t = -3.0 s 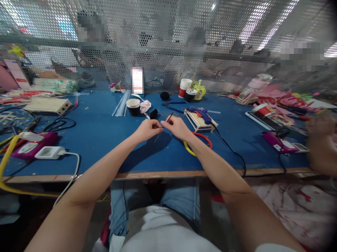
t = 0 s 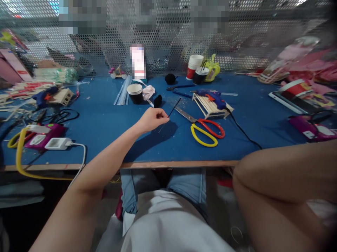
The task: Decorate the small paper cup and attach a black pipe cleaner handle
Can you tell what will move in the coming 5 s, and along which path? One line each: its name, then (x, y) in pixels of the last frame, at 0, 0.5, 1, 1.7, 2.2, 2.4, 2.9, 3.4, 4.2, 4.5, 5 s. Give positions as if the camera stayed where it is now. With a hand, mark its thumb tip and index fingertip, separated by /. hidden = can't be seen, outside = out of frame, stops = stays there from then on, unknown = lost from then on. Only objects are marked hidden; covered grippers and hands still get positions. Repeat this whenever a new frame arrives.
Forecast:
thin stick partly wrapped in black yarn: (170, 115) (166, 108) (169, 110) (168, 113) (169, 112) stops
left hand: (169, 120)/(167, 121) (167, 113)/(164, 114) (167, 116)/(167, 116) (168, 117)/(165, 119) stops

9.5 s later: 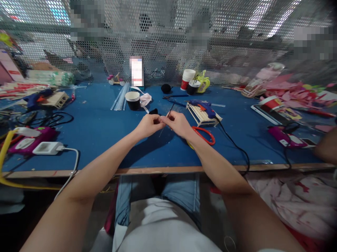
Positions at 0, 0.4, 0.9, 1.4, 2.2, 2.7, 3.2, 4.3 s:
small black yarn bundle: (154, 111) (154, 111) (154, 111) (154, 111) (154, 111) (154, 111) (154, 111) (149, 130)

